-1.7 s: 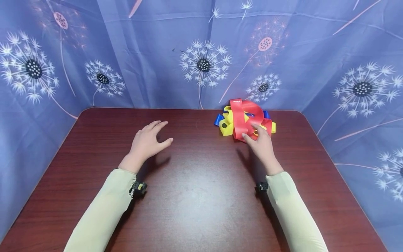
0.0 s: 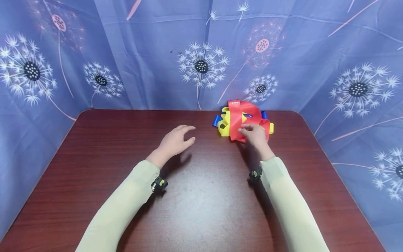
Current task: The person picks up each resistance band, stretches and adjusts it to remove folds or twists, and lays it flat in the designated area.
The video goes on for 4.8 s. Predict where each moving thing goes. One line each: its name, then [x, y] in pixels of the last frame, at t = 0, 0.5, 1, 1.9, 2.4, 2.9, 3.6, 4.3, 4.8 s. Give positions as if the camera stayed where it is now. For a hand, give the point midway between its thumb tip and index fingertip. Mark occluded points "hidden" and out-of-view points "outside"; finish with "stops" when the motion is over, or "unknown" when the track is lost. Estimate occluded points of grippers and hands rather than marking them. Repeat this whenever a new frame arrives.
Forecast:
red resistance band: [237, 122] [237, 122] [235, 124] [229, 137] [224, 140] [224, 146] [222, 155] [218, 161] [215, 162]
left hand: [196, 132] [201, 131] [209, 130] [215, 133] [218, 136] [219, 141] [212, 152] [206, 155] [202, 156]
right hand: [243, 128] [243, 127] [239, 126] [230, 133] [227, 136] [224, 141] [226, 147] [224, 153] [224, 162]

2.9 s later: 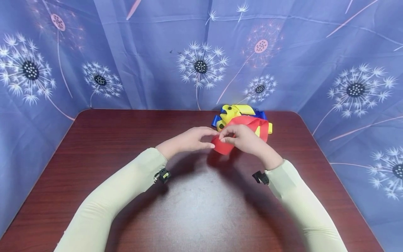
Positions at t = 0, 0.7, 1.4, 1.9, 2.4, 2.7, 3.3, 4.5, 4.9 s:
red resistance band: [224, 146] [222, 155] [218, 160] [215, 162] [209, 162] [209, 160] [207, 163] [211, 159] [212, 160]
left hand: [219, 141] [211, 152] [205, 155] [201, 155] [196, 155] [193, 153] [184, 164] [173, 161] [174, 159]
right hand: [223, 141] [225, 147] [223, 153] [223, 161] [222, 168] [226, 166] [236, 162] [254, 158] [255, 158]

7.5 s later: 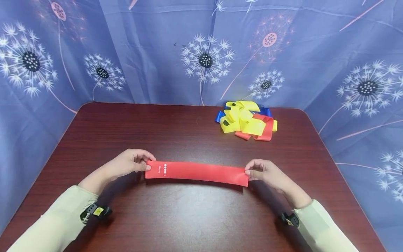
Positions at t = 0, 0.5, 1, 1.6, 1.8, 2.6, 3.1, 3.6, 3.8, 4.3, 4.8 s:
red resistance band: [197, 172] [194, 180] [193, 188] [192, 195] [192, 199] [191, 205] stops
left hand: [154, 165] [153, 175] [152, 183] [150, 190] [149, 194] [148, 200] stops
right hand: [248, 174] [244, 181] [243, 188] [244, 195] [243, 198] [243, 205] stops

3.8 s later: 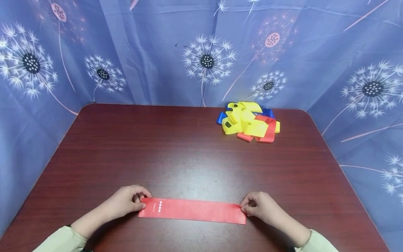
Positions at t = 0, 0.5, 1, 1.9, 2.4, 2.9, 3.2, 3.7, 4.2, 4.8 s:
left hand: [150, 205] [150, 205] [151, 204] [151, 188] [155, 161] [161, 148] [162, 144] [169, 139] [175, 137] [181, 138]
right hand: [243, 211] [243, 211] [244, 210] [243, 191] [249, 153] [254, 140] [257, 136] [257, 131] [254, 128] [252, 126]

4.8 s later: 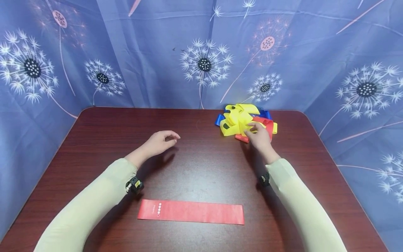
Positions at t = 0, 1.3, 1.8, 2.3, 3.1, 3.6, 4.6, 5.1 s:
yellow resistance band: [241, 122] [240, 120] [238, 121] [238, 126] [233, 127] [234, 125] [226, 133] [222, 136]
left hand: [179, 140] [207, 125] [218, 119] [223, 114] [230, 132] [221, 138] [200, 147] [190, 143]
right hand: [249, 128] [251, 112] [248, 110] [251, 104] [242, 109] [253, 100] [265, 105] [264, 116]

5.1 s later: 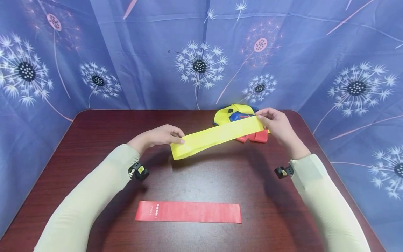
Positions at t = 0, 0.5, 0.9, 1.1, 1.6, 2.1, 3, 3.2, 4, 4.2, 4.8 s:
yellow resistance band: [218, 136] [210, 147] [206, 153] [205, 153] [200, 153] [197, 153] [194, 157] [193, 159] [191, 167] [190, 170] [188, 176]
left hand: [186, 143] [174, 148] [167, 151] [165, 150] [162, 148] [158, 150] [153, 154] [152, 156] [149, 166] [148, 169] [145, 175]
right hand: [259, 116] [250, 134] [247, 144] [247, 146] [244, 151] [242, 151] [241, 155] [241, 157] [238, 165] [238, 167] [237, 173]

